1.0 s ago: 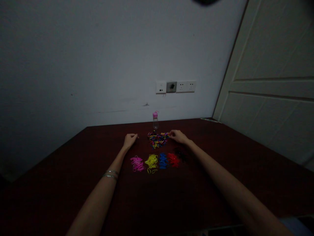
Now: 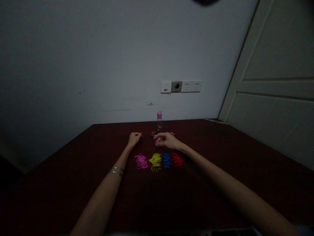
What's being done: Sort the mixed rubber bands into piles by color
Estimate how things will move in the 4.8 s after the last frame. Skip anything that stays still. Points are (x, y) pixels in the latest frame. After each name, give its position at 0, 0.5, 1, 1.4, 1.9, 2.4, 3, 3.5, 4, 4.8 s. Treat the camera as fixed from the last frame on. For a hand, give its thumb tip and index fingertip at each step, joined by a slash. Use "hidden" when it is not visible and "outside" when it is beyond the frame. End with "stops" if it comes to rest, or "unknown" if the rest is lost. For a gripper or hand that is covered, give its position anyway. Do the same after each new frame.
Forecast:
pink rubber band: (154, 138) (141, 154) hidden hidden hidden hidden hidden hidden hidden hidden
blue rubber band: hidden hidden hidden hidden hidden hidden (156, 144) (152, 142) (153, 141) (165, 150)
left hand: (142, 133)/(142, 137) (142, 133)/(143, 138) (142, 134)/(143, 138) (142, 134)/(143, 138) (147, 139)/(147, 141) (155, 148)/(154, 147) (154, 147)/(155, 148) (150, 145)/(152, 145) (150, 143)/(152, 144) (162, 149)/(164, 150)
right hand: (157, 145)/(153, 141) (146, 158)/(140, 155) (165, 137)/(162, 136) (188, 139)/(187, 135) stops

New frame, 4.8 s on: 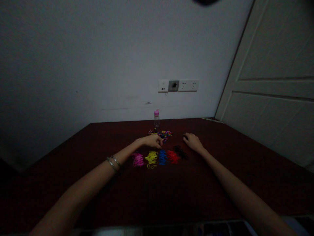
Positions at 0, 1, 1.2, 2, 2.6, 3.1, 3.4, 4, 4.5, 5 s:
blue rubber band: hidden hidden hidden (167, 138) (163, 147) hidden hidden hidden hidden hidden
left hand: (159, 148)/(161, 148) (135, 128)/(136, 132) (136, 129)/(136, 132) (137, 130)/(137, 132) (137, 130)/(137, 132) (137, 131)/(138, 132) (140, 133)/(140, 134) (151, 143)/(150, 143) stops
right hand: (184, 138)/(183, 136) (181, 136)/(179, 136) (170, 140)/(167, 139) (168, 140)/(168, 140) (165, 148)/(164, 148) (180, 138)/(175, 138) (188, 140)/(182, 135) (187, 139)/(182, 135) stops

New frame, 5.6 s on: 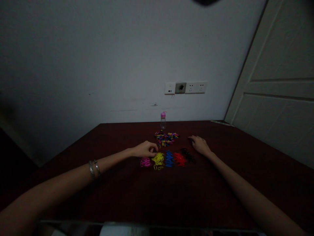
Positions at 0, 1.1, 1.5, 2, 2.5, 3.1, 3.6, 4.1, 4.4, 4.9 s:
left hand: (156, 155)/(157, 153) (125, 132)/(128, 134) (127, 133)/(128, 135) (127, 133)/(129, 135) (127, 133)/(129, 135) (131, 134)/(131, 136) (155, 141)/(154, 140) (159, 142)/(159, 141) (159, 142)/(159, 141) (156, 138)/(156, 138)
right hand: (193, 141)/(189, 138) (167, 145)/(166, 142) (160, 147)/(160, 143) (160, 146)/(159, 143) (163, 148)/(159, 146) (190, 142)/(187, 138) (193, 144)/(192, 141) stops

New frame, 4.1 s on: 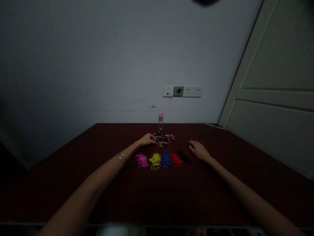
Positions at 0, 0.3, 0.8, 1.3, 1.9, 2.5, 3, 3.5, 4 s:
red rubber band: hidden (155, 140) (154, 138) (153, 137) (174, 154) hidden hidden hidden hidden
left hand: (156, 143)/(156, 143) (156, 143)/(156, 143) (153, 139)/(153, 140) (153, 137)/(152, 138) (172, 152)/(173, 153) (156, 126)/(157, 135) (135, 128)/(138, 136) stops
right hand: (189, 146)/(188, 142) (189, 146)/(187, 143) (189, 146)/(188, 142) (189, 146)/(187, 142) (189, 145)/(187, 142) (189, 146)/(187, 142) (188, 146)/(187, 142) (174, 147)/(171, 144) (170, 144)/(166, 143)

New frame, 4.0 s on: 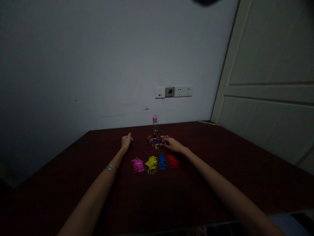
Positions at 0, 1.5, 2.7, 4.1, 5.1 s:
pink rubber band: (162, 142) hidden (150, 142) hidden hidden
left hand: (130, 133)/(132, 140) (131, 133)/(133, 140) (132, 135)/(133, 141) (145, 145)/(148, 143) (158, 142)/(158, 144)

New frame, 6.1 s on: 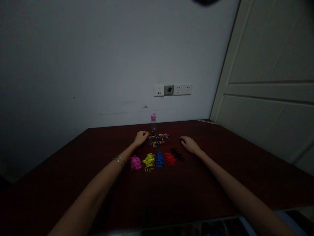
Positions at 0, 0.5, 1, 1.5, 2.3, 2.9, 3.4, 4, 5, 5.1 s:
yellow rubber band: hidden hidden hidden hidden (169, 137) (170, 134) (173, 138) (164, 124) hidden hidden
left hand: (149, 133)/(148, 138) (135, 133)/(135, 139) stops
right hand: (182, 141)/(179, 139) (182, 141)/(179, 139) (182, 141)/(179, 137) (169, 139)/(168, 137) (170, 137)/(170, 138) (171, 134)/(171, 135) (175, 138)/(176, 138) (165, 126)/(164, 127) (163, 143)/(161, 143) (170, 139)/(168, 137)

